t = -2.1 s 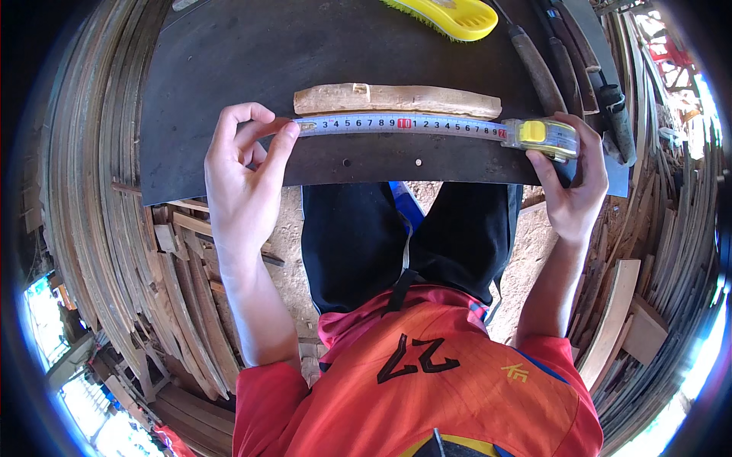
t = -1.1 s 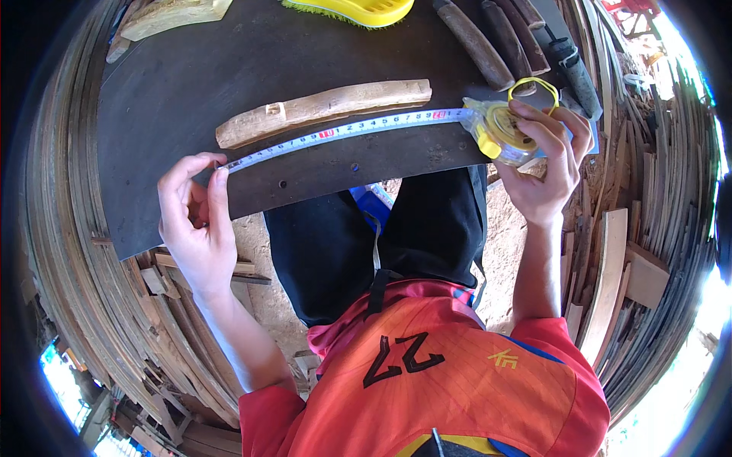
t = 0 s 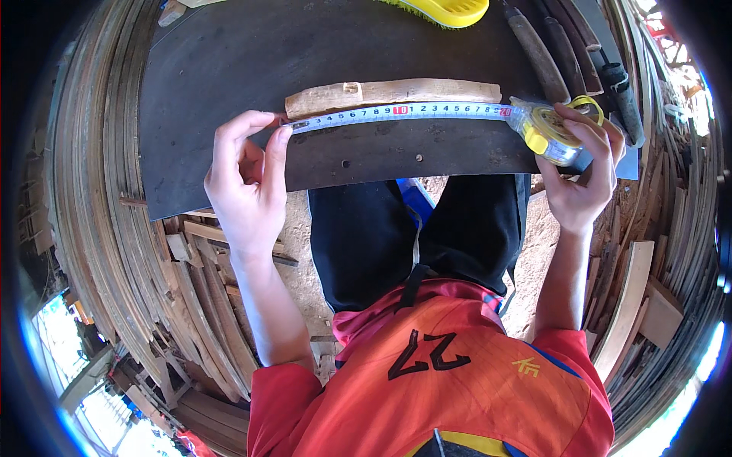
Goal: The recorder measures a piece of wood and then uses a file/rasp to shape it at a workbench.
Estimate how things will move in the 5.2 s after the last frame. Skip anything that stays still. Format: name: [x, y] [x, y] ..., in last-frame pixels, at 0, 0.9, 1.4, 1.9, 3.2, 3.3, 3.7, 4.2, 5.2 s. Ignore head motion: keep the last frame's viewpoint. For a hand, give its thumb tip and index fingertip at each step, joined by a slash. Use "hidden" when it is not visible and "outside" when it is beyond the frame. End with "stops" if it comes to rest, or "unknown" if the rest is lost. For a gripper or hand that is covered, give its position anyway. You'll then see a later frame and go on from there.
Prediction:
yellow tape measure: [549, 130] [542, 129] [532, 125] [535, 126] [540, 125] [539, 126] [540, 124] [535, 126] [543, 132]
left hand: [283, 132]/[267, 118] [280, 129]/[266, 118] [272, 135]/[261, 118] [282, 129]/[267, 118] [287, 123]/[278, 101] [287, 123]/[277, 99] [289, 124]/[278, 99] [272, 124]/[266, 106] [272, 121]/[271, 104]
right hand: [539, 146]/[565, 119] [531, 141]/[559, 117] [522, 137]/[546, 113] [525, 136]/[552, 113] [527, 136]/[553, 109] [527, 137]/[552, 109] [527, 136]/[552, 108] [520, 137]/[549, 109] [521, 144]/[554, 107]

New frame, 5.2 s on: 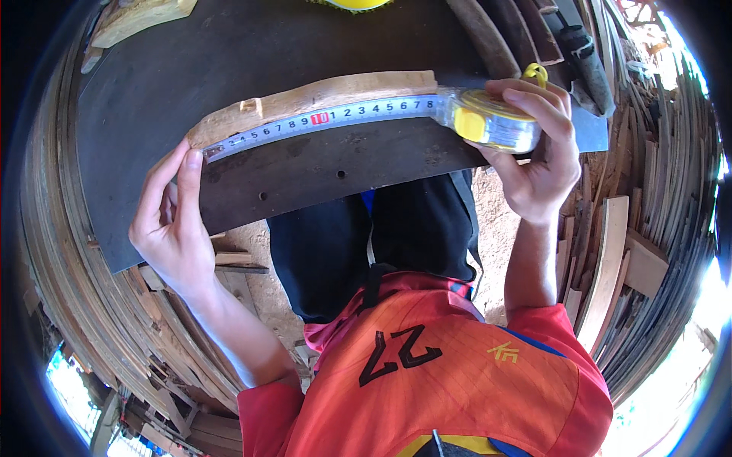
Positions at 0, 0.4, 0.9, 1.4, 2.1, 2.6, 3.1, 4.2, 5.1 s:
notched wooden block: [311, 97] [310, 93] [314, 90] [316, 88] [318, 86] [261, 106] [127, 131] [204, 109] [248, 141]
yellow tape measure: [492, 121] [495, 118] [498, 110] [493, 110] [492, 109] [484, 154] [650, 59] outside outside
long metal file with cloth-wrapped handle: [573, 38] [573, 38] [573, 38] [573, 38] [573, 38] [573, 38] [573, 38] [570, 36] [643, 34]
left hand: [189, 160]/[185, 142] [190, 153]/[185, 135] [197, 146]/[188, 131] [200, 145]/[191, 126] [206, 145]/[195, 123] [136, 169]/[118, 141] [67, 215]/[57, 203] [134, 65]/[139, 72] [208, 156]/[155, 125]

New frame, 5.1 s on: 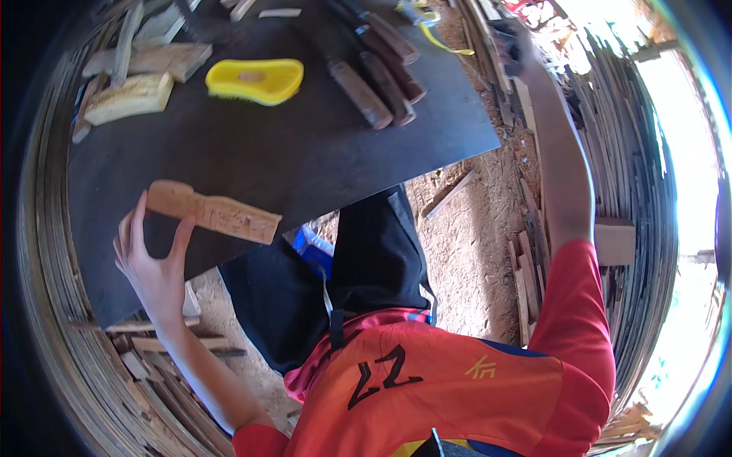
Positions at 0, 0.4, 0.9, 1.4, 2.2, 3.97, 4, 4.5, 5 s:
notched wooden block: [214, 213] [224, 212] [243, 201] [244, 204] [245, 205] [248, 207] [250, 207] [243, 204] [248, 208]
long metal file with cloth-wrapped handle: [503, 34] [472, 8] [313, 185] [306, 200] [303, 199] [308, 202] [308, 202] [290, 200] [302, 213]
left hand: [185, 224]/[144, 198] [208, 230]/[153, 198] [229, 208]/[173, 191] [255, 216]/[172, 189] [264, 219]/[172, 187] [263, 225]/[176, 193] [265, 225]/[178, 193] [261, 222]/[174, 191] [266, 227]/[173, 198]
right hand: [495, 19]/[492, 35] outside/[464, 0] [357, 217]/[366, 205] [354, 226]/[358, 211] [359, 228]/[364, 212] [374, 240]/[378, 221] [374, 240]/[377, 221] [356, 238]/[362, 218] [354, 244]/[367, 228]

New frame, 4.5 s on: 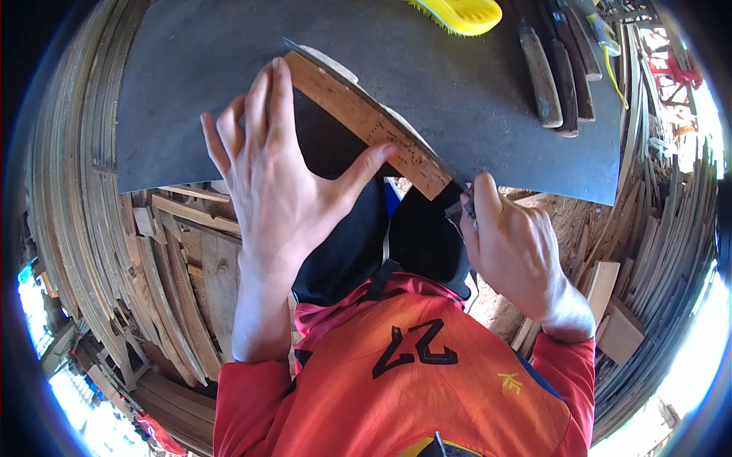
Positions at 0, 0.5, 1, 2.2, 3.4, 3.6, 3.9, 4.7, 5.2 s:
notched wooden block: [368, 120] [375, 129] [371, 125] [335, 107] [367, 120] [369, 119] [366, 122] stops
long metal file with cloth-wrapped handle: [417, 141] [426, 163] [429, 137] [420, 148] [423, 146] [430, 143] [431, 153] stops
left hand: [378, 150]/[281, 64] [382, 159]/[278, 72] [394, 149]/[279, 71] [342, 135]/[257, 62] [386, 156]/[277, 58] [389, 153]/[283, 55] [386, 158]/[282, 57] [382, 152]/[286, 55] [387, 156]/[282, 56]
right hand: [465, 220]/[485, 205] [461, 225]/[483, 218] [468, 204]/[485, 184] [441, 196]/[448, 187] [470, 222]/[490, 211] [477, 225]/[494, 213] [475, 231]/[493, 218] [470, 226]/[485, 209] [474, 229]/[492, 214]

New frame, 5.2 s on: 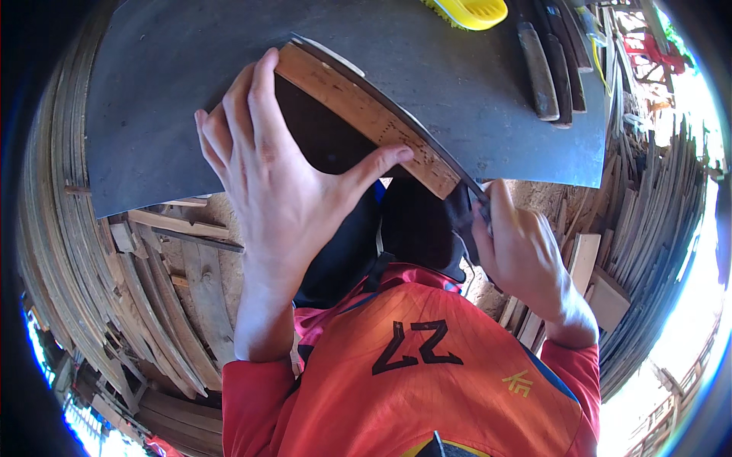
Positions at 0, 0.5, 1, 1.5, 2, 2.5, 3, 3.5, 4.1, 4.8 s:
long metal file with cloth-wrapped handle: [432, 142] [438, 142] [427, 140] [456, 127] [431, 135] [422, 132] [429, 136] [429, 145] [435, 148] [429, 136]
right hand: [475, 216]/[493, 201] [479, 217]/[495, 202] [471, 213]/[486, 197] [484, 193]/[501, 189] [473, 202]/[491, 192] [470, 202]/[486, 186] [474, 205]/[491, 188] [471, 218]/[489, 202] [473, 220]/[492, 205] [467, 209]/[486, 191]

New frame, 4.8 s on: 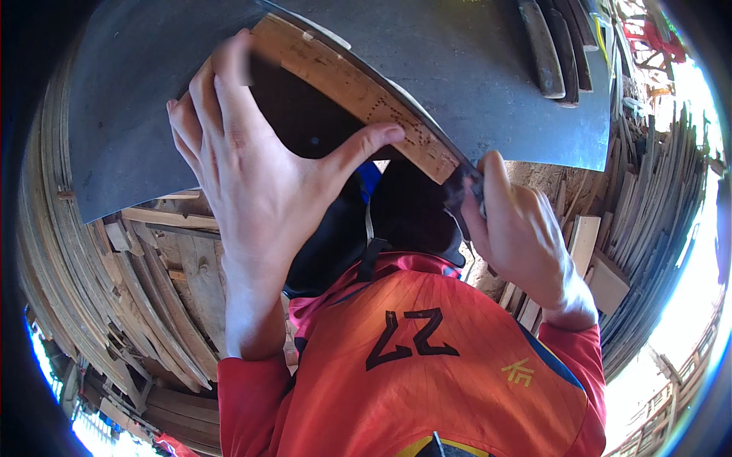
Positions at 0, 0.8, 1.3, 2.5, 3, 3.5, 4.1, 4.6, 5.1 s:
notched wooden block: [358, 94] [355, 95] [357, 93] [328, 93] [370, 114] [359, 101] [362, 99] [300, 46] hidden
long metal file with cloth-wrapped handle: [421, 115] [403, 108] [399, 106] [387, 117] [422, 146] [408, 123] [413, 123] [406, 72] [459, 44]
left hand: [377, 133]/[255, 23] [364, 131]/[240, 36] [362, 129]/[243, 34] [338, 126]/[217, 49] [361, 139]/[262, 37] [361, 133]/[244, 42] [347, 114]/[253, 36] [185, 12]/outside unknown
right hand: [466, 194]/[486, 175] [457, 188]/[479, 169] [451, 185]/[473, 167] [448, 177]/[462, 168] [463, 213]/[482, 199] [443, 192]/[469, 171] [429, 195]/[472, 173] [428, 188]/[474, 156] [477, 169]/[504, 141]

